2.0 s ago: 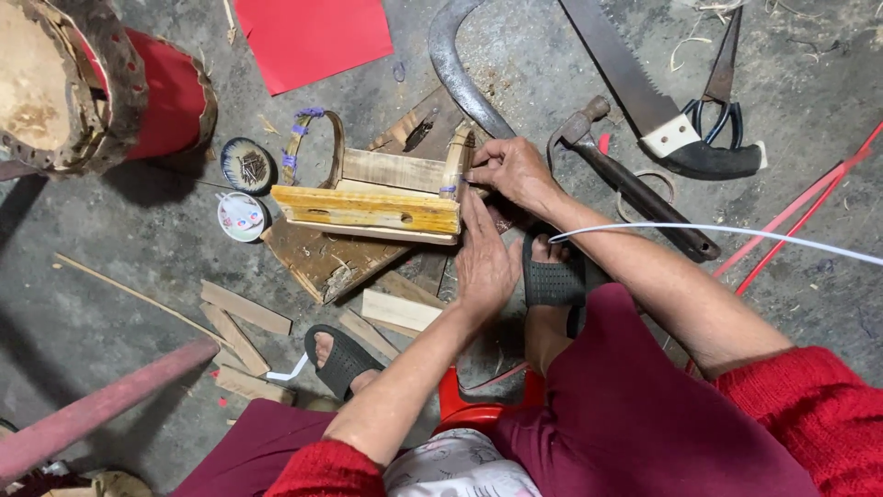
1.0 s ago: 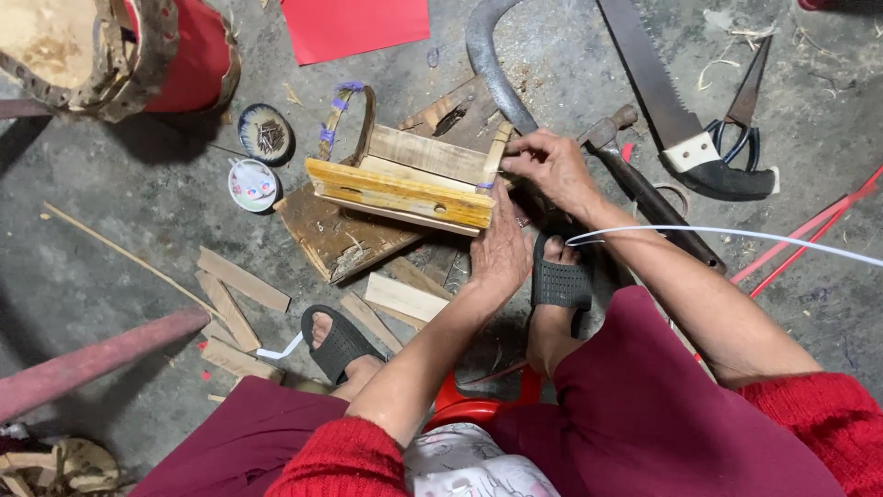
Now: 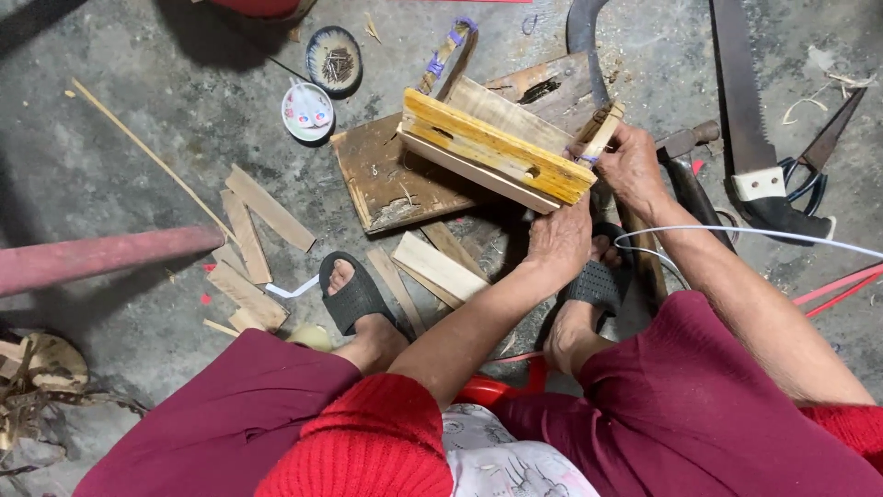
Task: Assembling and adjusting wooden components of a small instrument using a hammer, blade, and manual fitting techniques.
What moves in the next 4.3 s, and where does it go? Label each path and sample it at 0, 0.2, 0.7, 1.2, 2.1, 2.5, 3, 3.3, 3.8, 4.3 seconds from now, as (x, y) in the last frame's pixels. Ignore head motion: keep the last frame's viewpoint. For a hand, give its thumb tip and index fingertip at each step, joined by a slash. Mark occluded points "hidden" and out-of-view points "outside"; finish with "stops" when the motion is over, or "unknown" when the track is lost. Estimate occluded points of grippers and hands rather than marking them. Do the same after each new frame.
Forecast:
wooden slat frame with bamboo hoops: (506, 131) (506, 129) (509, 138) (518, 155) (513, 161) (498, 150) (474, 133) stops
left hand: (596, 236)/(586, 201) (592, 246)/(589, 195) (373, 217)/(368, 226) (337, 90)/(346, 86) (350, 100)/(344, 95) (331, 90)/(330, 94) (571, 278)/(566, 278) (591, 215)/(588, 215) (585, 201)/(588, 196) (583, 206)/(581, 203)
right hand: (566, 147)/(579, 138) (567, 147)/(580, 139) (569, 150)/(581, 147) (581, 153)/(591, 159) (584, 150)/(592, 159) (573, 154)/(583, 151) (564, 153)/(576, 147) (564, 153)/(574, 145) (564, 152)/(572, 144) (594, 192)/(589, 187)

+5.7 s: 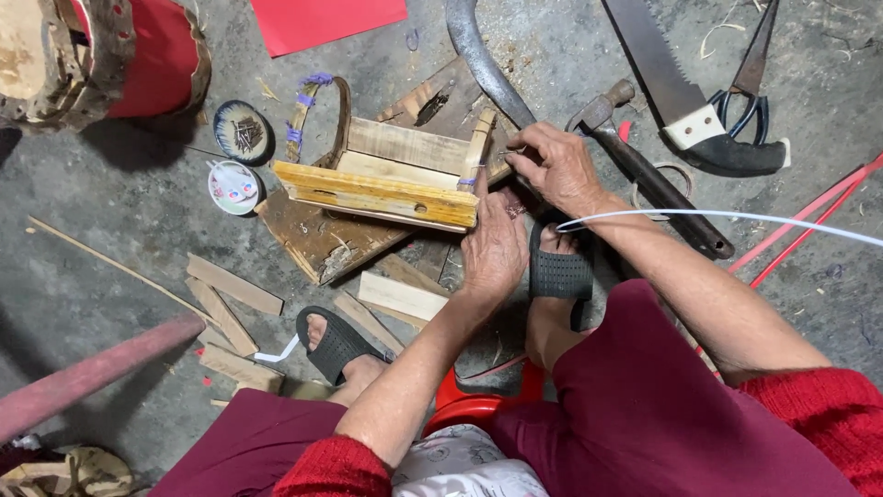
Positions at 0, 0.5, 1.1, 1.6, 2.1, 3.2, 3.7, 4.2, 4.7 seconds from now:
left hand: (523, 215)/(509, 200) (525, 223)/(509, 207) (521, 220)/(505, 203) (522, 225)/(504, 205) (515, 221)/(505, 210) (456, 163)/(456, 163) (458, 163)/(470, 159) (464, 165)/(466, 165) (457, 156)/(464, 158)
right hand: (511, 154)/(513, 148) (510, 149)/(512, 154) (481, 155)/(481, 156) (477, 159)/(479, 161) (480, 159)/(489, 169) (481, 162)/(479, 166) (480, 163)/(478, 165) (478, 161)/(475, 162) (490, 150)/(483, 149)

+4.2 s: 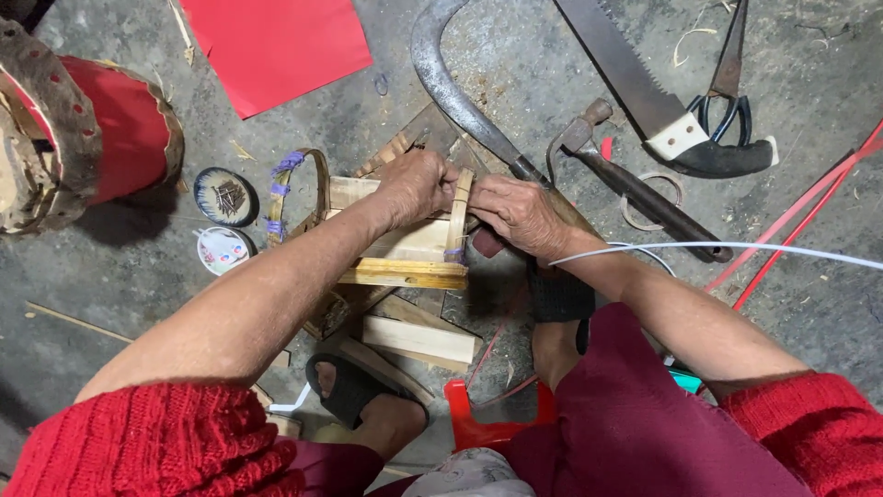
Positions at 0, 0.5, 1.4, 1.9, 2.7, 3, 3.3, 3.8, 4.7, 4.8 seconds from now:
wooden slat frame with bamboo hoops: (370, 235) (372, 235) (374, 245) (379, 247) (377, 248) (375, 248) (375, 247) (376, 247) (371, 256) (370, 255)
left hand: (451, 202)/(453, 203) (443, 196)/(450, 198) (452, 197)/(451, 196) (456, 205)/(451, 206) (452, 206)/(443, 213) (455, 207)/(441, 215) (455, 207)/(439, 216) (459, 212)/(438, 219) (442, 211)/(428, 218) (443, 210)/(428, 218)
right hand: (464, 205)/(462, 206) (475, 196)/(467, 196) (463, 208)/(464, 212) (462, 211)/(466, 217) (501, 186)/(496, 181) (548, 174)/(544, 166) (547, 180)/(543, 175) (627, 165)/(633, 153) (600, 181)/(610, 163) (601, 178)/(612, 162)

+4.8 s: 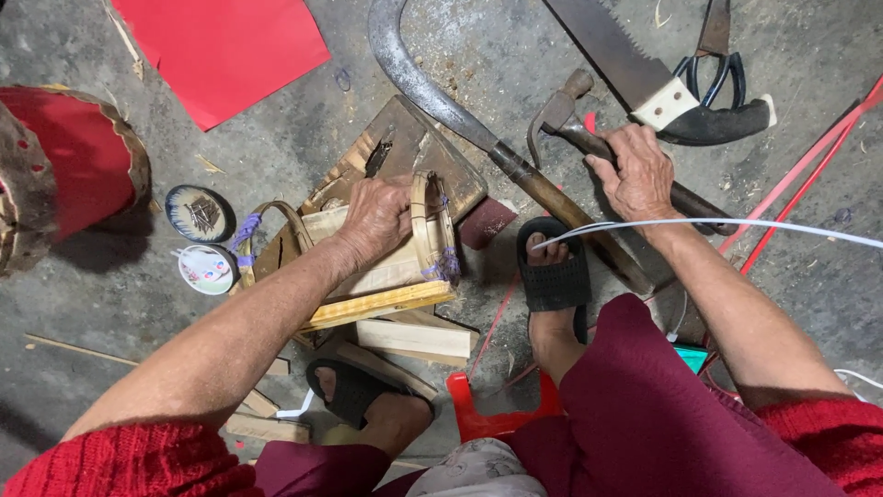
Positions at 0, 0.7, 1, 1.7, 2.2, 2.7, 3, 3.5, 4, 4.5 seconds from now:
claw hammer with dark handle: (621, 162) (574, 201) (541, 225) (529, 233) (525, 231) (557, 174) (611, 145) stops
left hand: (423, 208)/(407, 217) (420, 208)/(404, 215) (416, 205)/(403, 209) (426, 204)/(407, 212) (427, 202)/(411, 212) (431, 196)/(424, 208) (426, 204)/(415, 213) (428, 205)/(426, 202) (434, 202)/(428, 202) (431, 203)/(421, 212)
right hand: (588, 156)/(597, 138) (548, 204)/(534, 175) (515, 228)/(501, 197) (509, 239)/(495, 209) (501, 237)/(485, 204) (533, 191)/(533, 153) (565, 133)/(573, 117) (447, 198)/(453, 182) (441, 201)/(447, 181) (483, 159)/(488, 147)

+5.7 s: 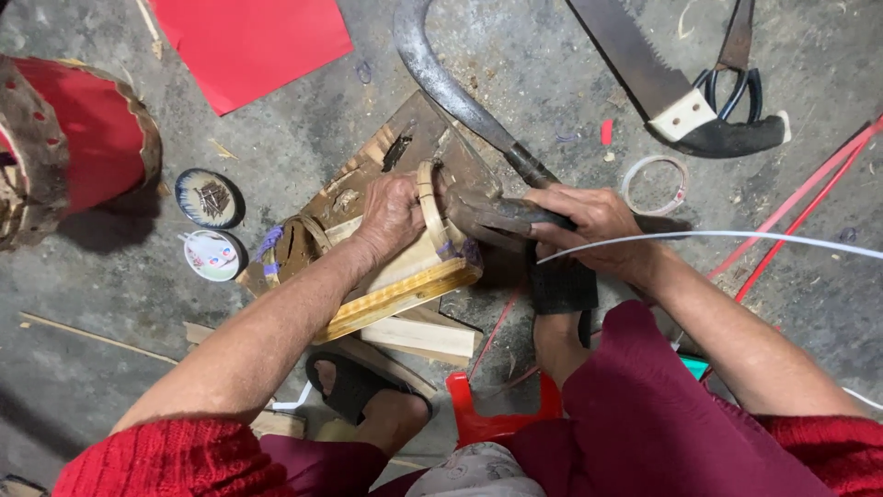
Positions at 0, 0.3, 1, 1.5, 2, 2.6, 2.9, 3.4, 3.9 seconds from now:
left hand: (447, 201)/(429, 213) (449, 201)/(430, 214) (442, 198)/(429, 203) (443, 185)/(429, 190) (445, 152)/(436, 175) (431, 193)/(426, 174) (439, 164)/(430, 182) (426, 180)/(425, 175) (434, 188)/(427, 178)
right hand: (527, 225)/(518, 197) (525, 230)/(516, 201) (542, 214)/(537, 185) (523, 215)/(519, 187) (524, 211)/(518, 181) (513, 220)/(507, 191) (513, 214)/(508, 186) (518, 218)/(509, 186) (518, 206)/(512, 184)

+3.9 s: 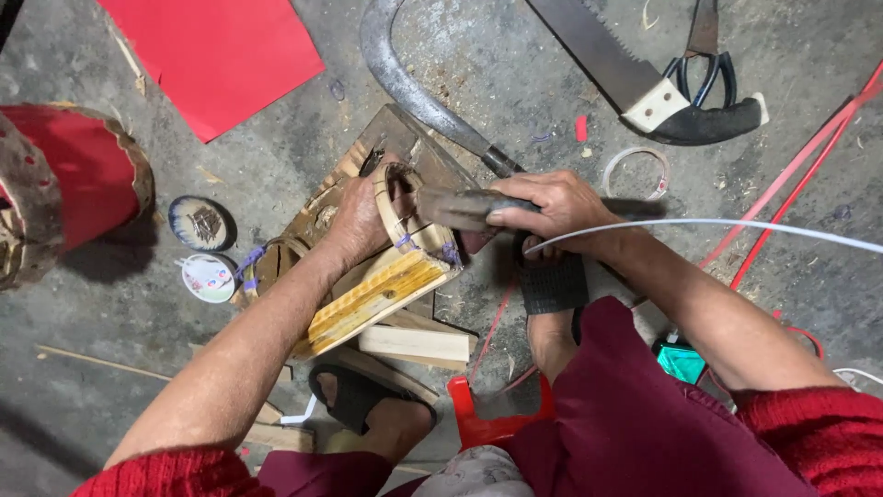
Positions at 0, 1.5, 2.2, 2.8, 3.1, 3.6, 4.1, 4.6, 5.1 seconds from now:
wooden slat frame with bamboo hoops: (357, 268) (399, 292) (365, 280) (362, 274) (362, 275) (395, 290) (419, 293) (424, 297) (441, 307)
claw hammer with dark handle: (521, 208) (604, 156) (521, 207) (519, 209) (515, 210) (602, 161) (607, 164) stops
left hand: (414, 197)/(407, 188) (411, 209)/(416, 206) (415, 200)/(400, 184) (412, 182)/(406, 169) (413, 184)/(407, 171) (417, 201)/(407, 194) (402, 214)/(407, 195) (414, 209)/(412, 185) (415, 238)/(412, 226)
right hand: (493, 211)/(486, 189) (563, 150)/(575, 135) (488, 209)/(478, 186) (483, 214)/(474, 191) (483, 214)/(472, 191) (558, 144)/(568, 129) (599, 177)/(606, 156) outside outside

